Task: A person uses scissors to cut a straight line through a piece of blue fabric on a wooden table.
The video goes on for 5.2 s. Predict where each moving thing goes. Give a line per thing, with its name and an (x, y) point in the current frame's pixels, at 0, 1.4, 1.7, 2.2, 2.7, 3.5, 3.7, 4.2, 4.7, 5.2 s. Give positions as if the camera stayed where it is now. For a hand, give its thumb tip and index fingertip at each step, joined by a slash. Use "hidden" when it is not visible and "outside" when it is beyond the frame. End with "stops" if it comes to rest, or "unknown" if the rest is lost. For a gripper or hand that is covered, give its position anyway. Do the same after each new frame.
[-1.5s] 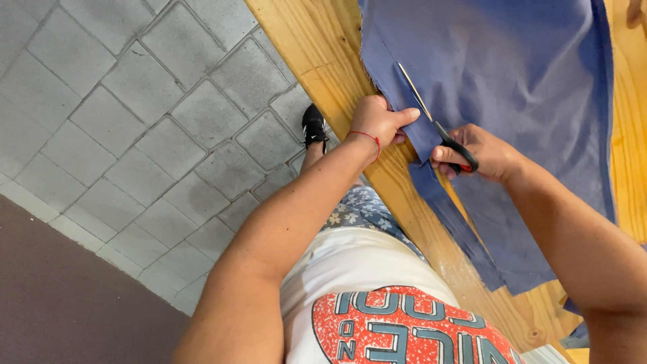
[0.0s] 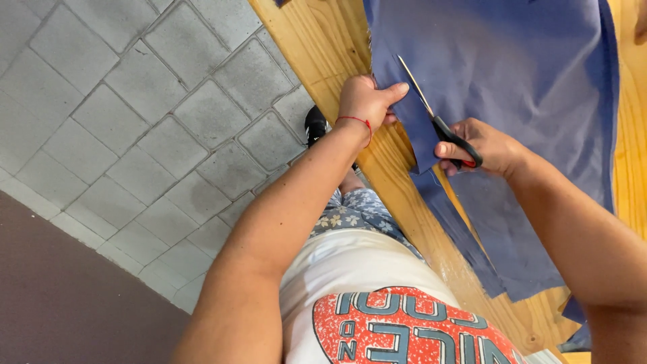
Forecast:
black and red handled scissors: (435, 118) (432, 112) (429, 104) (428, 103) (428, 103) (513, 187) (515, 184) (476, 118) (438, 53) (448, 70)
large blue fabric garment: (511, 106) (507, 99) (506, 95) (507, 93) (508, 94) (481, 78) (457, 61) (476, 51) (464, 8) outside
left hand: (405, 86)/(395, 91) (398, 73)/(391, 79) (399, 74)/(393, 78) (398, 75)/(391, 80) (399, 73)/(392, 77) (397, 177)/(431, 121) (400, 198)/(436, 130) outside outside outside
right hand: (430, 151)/(446, 162) (428, 149)/(446, 161) (425, 140)/(448, 150) (421, 139)/(442, 151) (420, 141)/(441, 150) (474, 187)/(527, 185) (480, 183)/(531, 182) (445, 122)/(503, 105) (407, 71)/(467, 36) (421, 78)/(481, 55)

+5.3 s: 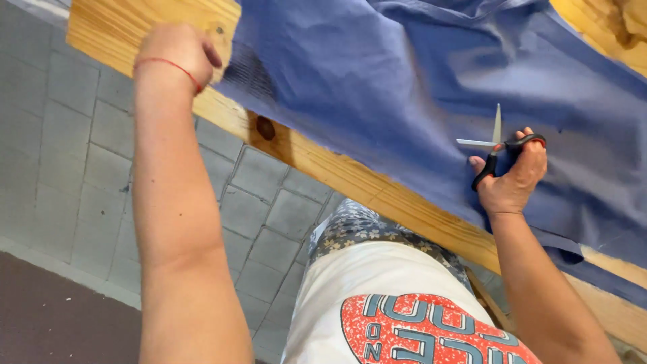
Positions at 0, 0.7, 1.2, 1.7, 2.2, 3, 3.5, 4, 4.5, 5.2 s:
black and red handled scissors: (497, 148) (550, 148) (549, 215) (533, 245) (522, 233) (525, 231) (523, 225) (519, 223) stops
large blue fabric garment: (465, 101) (465, 127) (518, 170) (557, 185) (557, 191) (565, 192) (572, 196) stops
left hand: (197, 70)/(225, 60) (330, 106)/(302, 45) (414, 229)/(419, 170) (458, 270)/(488, 241) (476, 271)/(500, 246) (470, 231)/(449, 211) (488, 217)/(467, 232) (491, 218)/(472, 230) (491, 219)/(463, 234) (473, 209)/(453, 223)
right hand: (472, 157)/(518, 138) (514, 157)/(570, 143) (536, 250)/(541, 217) (541, 277)/(576, 278) (529, 263)/(563, 261) (547, 261)/(545, 258) (545, 256)/(549, 254) (542, 252)/(543, 250) (538, 250)/(547, 250) (535, 250)/(546, 251)

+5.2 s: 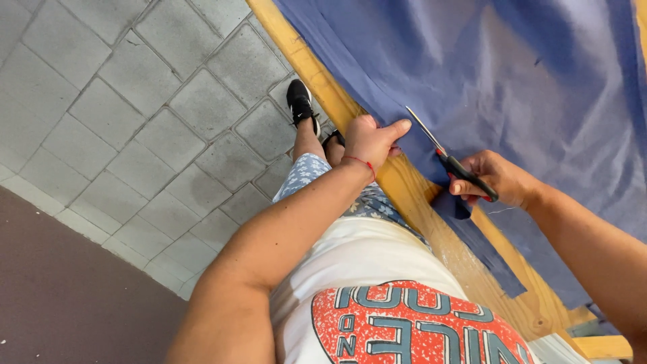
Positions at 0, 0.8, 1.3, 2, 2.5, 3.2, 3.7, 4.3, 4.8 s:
black and red handled scissors: (445, 157) (441, 150) (442, 149) (438, 143) (433, 137) (431, 138) (431, 138) (424, 125) (425, 125)
large blue fabric garment: (516, 117) (513, 115) (513, 114) (512, 112) (510, 109) (509, 106) (510, 106) (508, 101) (508, 98)
left hand: (408, 121)/(381, 132) (410, 123)/(373, 132) (407, 117)/(384, 127) (401, 112)/(373, 123) (403, 113)/(385, 121) (384, 91)/(373, 102) (388, 93)/(379, 100) stops
right hand: (450, 187)/(459, 194) (446, 181)/(457, 187) (445, 182)/(465, 185) (443, 177)/(454, 184) (438, 170)/(460, 172) (437, 170)/(458, 175) (434, 176)/(449, 178) (427, 162)/(441, 164) (427, 165)/(442, 166)

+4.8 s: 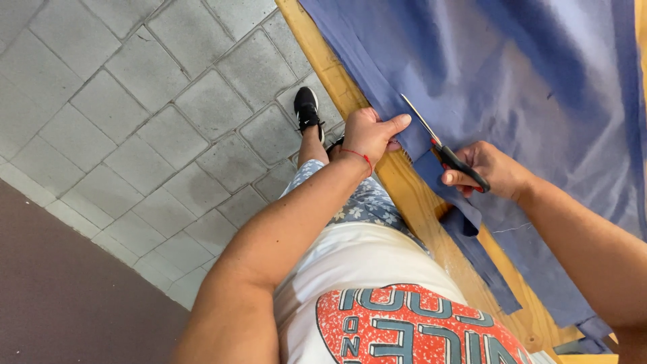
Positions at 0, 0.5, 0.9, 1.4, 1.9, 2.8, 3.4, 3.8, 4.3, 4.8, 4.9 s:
black and red handled scissors: (440, 146) (437, 146) (430, 132) (429, 131) (429, 133) (421, 120) (418, 119) (417, 112) (410, 102) stops
large blue fabric garment: (523, 127) (522, 122) (521, 118) (520, 114) (519, 111) (517, 104) (515, 101) (515, 99) (513, 93) stops
left hand: (410, 116)/(400, 118) (396, 100)/(386, 105) (397, 102)/(388, 107) (399, 100)/(389, 105) (387, 85)/(376, 93) (388, 88)/(379, 94) (389, 78)/(380, 85) (379, 73)/(370, 80) stops
right hand: (440, 183)/(454, 185) (435, 183)/(447, 185) (430, 169)/(440, 171) (430, 170)/(441, 171) (427, 170)/(441, 173) (420, 157)/(432, 161) (416, 159)/(431, 163) (413, 149)/(426, 155) (405, 137)/(419, 145) stops

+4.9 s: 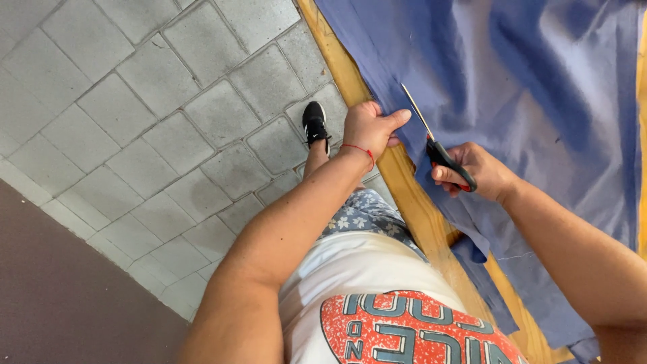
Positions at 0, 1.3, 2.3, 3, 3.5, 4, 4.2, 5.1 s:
black and red handled scissors: (433, 141) (426, 129) (418, 113) (416, 110) (415, 111) (408, 95) stops
large blue fabric garment: (529, 138) (524, 129) (523, 117) (520, 113) (521, 110) (517, 103) (516, 100) (514, 93)
left hand: (405, 111)/(394, 115) (408, 112)/(397, 117) (392, 88)/(384, 92) (390, 85)/(382, 93) (381, 71)/(374, 79) (386, 69)/(378, 78) (387, 70)/(379, 79) (372, 48)/(364, 59)
right hand: (425, 174)/(439, 182) (419, 163)/(433, 171) (417, 145)/(426, 157) (412, 146)/(426, 156) (411, 147)/(425, 157) (408, 130)/(418, 142) (406, 131)/(417, 143) (401, 131)/(414, 142)

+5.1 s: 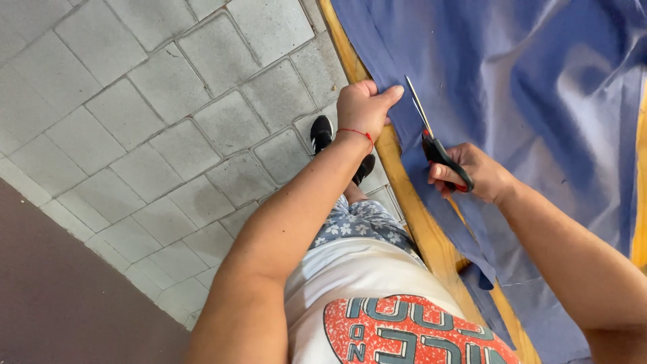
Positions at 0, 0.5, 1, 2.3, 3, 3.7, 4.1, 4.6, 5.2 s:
black and red handled scissors: (430, 136) (426, 122) (425, 122) (420, 103) (419, 106) (413, 87) stops
large blue fabric garment: (531, 144) (529, 139) (526, 137) (522, 109) (520, 102) (517, 89) (514, 87) (512, 86) (511, 82)
left hand: (399, 90)/(390, 98) (401, 90)/(393, 94) (400, 91)/(390, 96) (393, 73)/(381, 84) (394, 73)/(382, 83) (381, 51)/(371, 63) (385, 55)/(375, 65) (380, 45)/(370, 58) (377, 45)/(370, 57)
right hand: (425, 170)/(434, 179) (421, 155)/(428, 165) (419, 158)/(430, 168) (414, 139)/(426, 154) (413, 146)/(427, 154) (406, 123)/(421, 139) stops

